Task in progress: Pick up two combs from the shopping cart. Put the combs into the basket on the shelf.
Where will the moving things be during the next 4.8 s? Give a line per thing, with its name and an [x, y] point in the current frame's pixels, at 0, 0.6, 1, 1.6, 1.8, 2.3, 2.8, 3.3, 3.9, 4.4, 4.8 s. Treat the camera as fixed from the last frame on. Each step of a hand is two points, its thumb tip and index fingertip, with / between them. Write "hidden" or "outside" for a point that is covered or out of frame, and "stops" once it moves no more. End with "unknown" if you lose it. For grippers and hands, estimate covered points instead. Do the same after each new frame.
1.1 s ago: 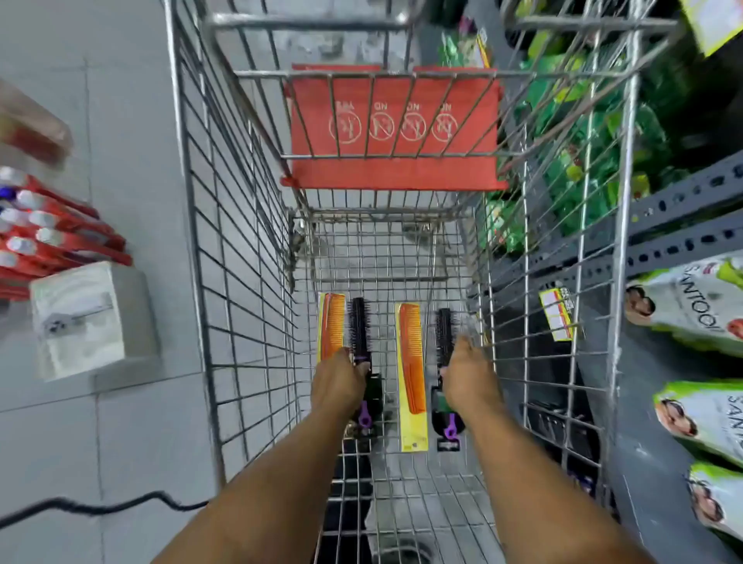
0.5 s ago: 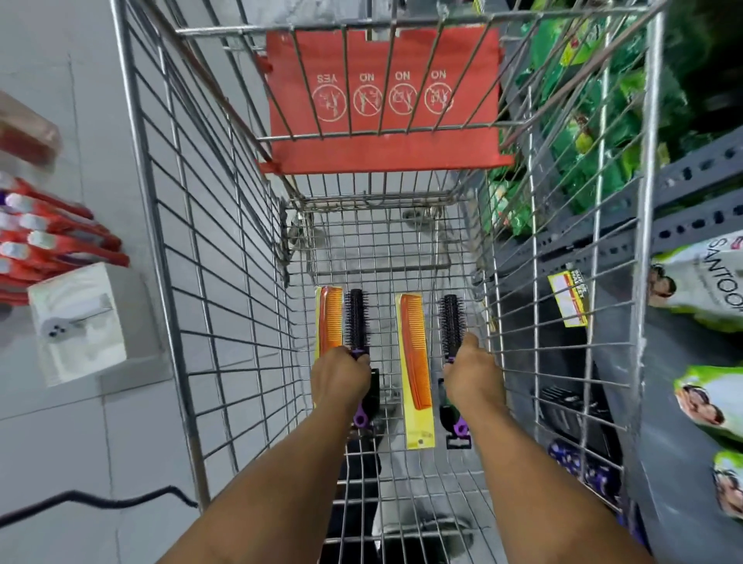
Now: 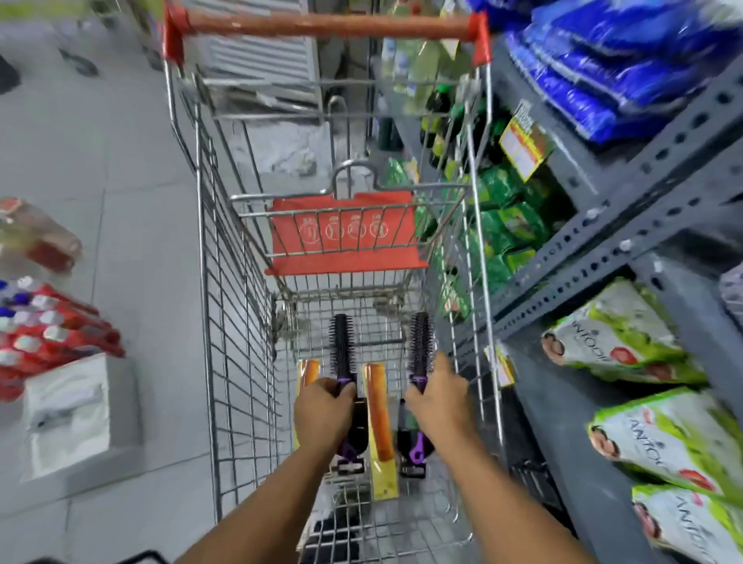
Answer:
black and purple hairbrush: [345, 387] [522, 456] hidden hidden hidden hidden hidden hidden hidden hidden hidden
black and purple round hairbrush: [418, 387] [617, 417] outside hidden hidden outside outside hidden hidden hidden hidden
orange comb on yellow card: [306, 390] [306, 390] [306, 390] [306, 390] [306, 390] [306, 390] [306, 390] [306, 390] [306, 390] [306, 390] [310, 418]
left hand: [352, 381]/[347, 386] [483, 349]/[452, 375] outside unknown
right hand: [411, 386]/[436, 357] [621, 394]/[654, 372] outside unknown

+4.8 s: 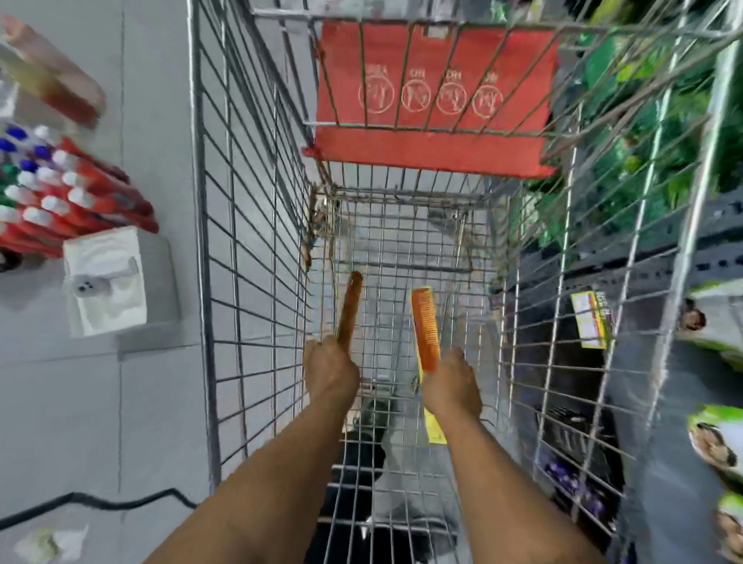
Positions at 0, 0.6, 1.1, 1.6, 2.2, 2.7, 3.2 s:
orange comb on yellow card: [345, 343] [374, 359] outside hidden hidden hidden hidden
orange comb on yellow card: [430, 363] [503, 392] hidden hidden hidden hidden hidden
left hand: [342, 356]/[334, 348] [382, 362]/[387, 376] unknown
right hand: [437, 375]/[447, 360] [496, 374]/[495, 398] unknown

